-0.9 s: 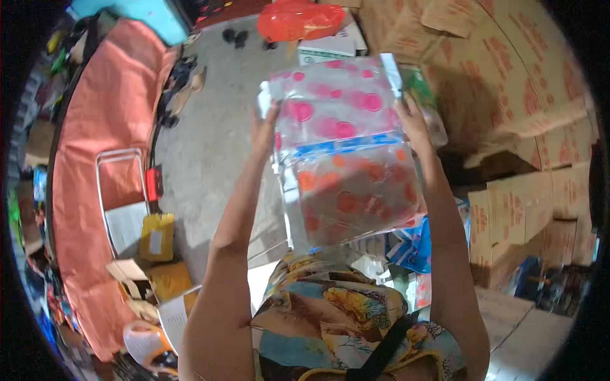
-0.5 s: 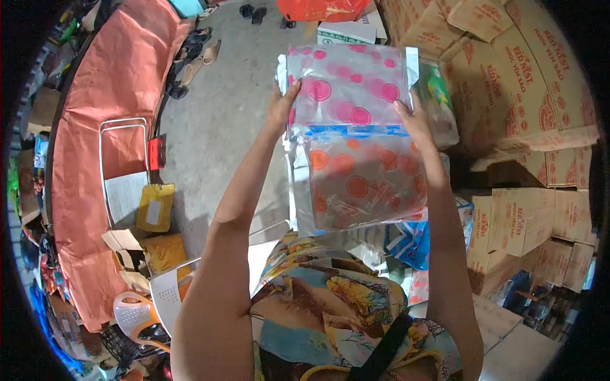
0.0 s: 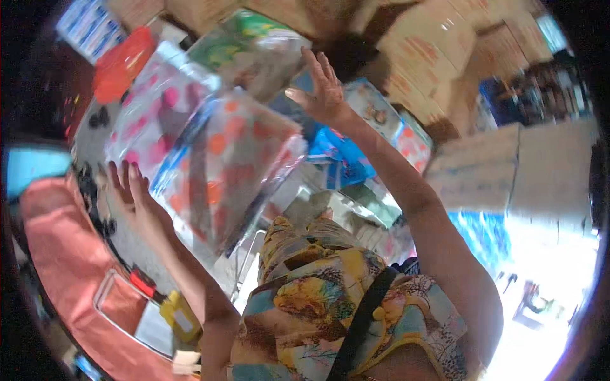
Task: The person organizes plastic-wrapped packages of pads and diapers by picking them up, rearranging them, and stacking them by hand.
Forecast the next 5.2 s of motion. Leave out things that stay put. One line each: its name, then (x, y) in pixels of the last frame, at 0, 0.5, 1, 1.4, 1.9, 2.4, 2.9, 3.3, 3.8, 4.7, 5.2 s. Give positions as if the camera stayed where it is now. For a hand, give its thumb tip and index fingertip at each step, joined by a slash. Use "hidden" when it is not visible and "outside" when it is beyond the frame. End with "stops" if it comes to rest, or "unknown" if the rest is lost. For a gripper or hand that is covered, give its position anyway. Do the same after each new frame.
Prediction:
red-orange polka-dot flat package: (413, 146) (413, 146) (411, 157) (415, 155) (413, 156) (400, 175) (404, 171) (286, 167) (217, 181) (222, 175) (222, 175)
left hand: (133, 170)/(116, 163) (382, 183)/(375, 172) (377, 191)/(375, 194) (377, 189)/(373, 190) (385, 192)/(380, 191) (390, 195)/(389, 195) (400, 195)/(398, 188) (232, 187)/(236, 165) (141, 218)/(128, 206) outside outside
right hand: (291, 94)/(310, 53) (396, 154)/(415, 136) (391, 189)/(394, 168) (399, 177)/(400, 163) (401, 177)/(403, 165) (403, 194)/(398, 184) (442, 149)/(430, 149) (381, 131)/(372, 122) (271, 133)/(275, 115) (346, 171)/(348, 178) (335, 170)/(336, 177)

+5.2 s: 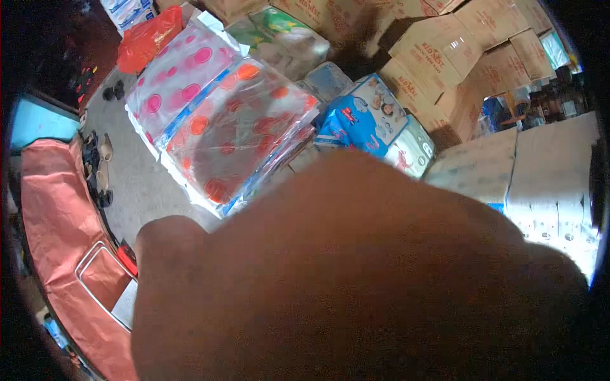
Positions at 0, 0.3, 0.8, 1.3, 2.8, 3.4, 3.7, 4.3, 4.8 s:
blue adult diaper pack: (364, 119) (362, 121) (364, 117) (382, 127) (414, 164) stops
left hand: outside outside (323, 148)/(324, 156) (336, 130)/(346, 144) (412, 161)/(400, 142) (398, 157)/(388, 145) (330, 149)/(329, 159) (331, 140)/(326, 147) (336, 138)/(335, 142)
right hand: (341, 155)/(341, 164) (347, 153)/(349, 169) (355, 147)/(357, 148) (411, 144)/(409, 146) (406, 195)/(407, 198) (411, 173)/(428, 149) stops

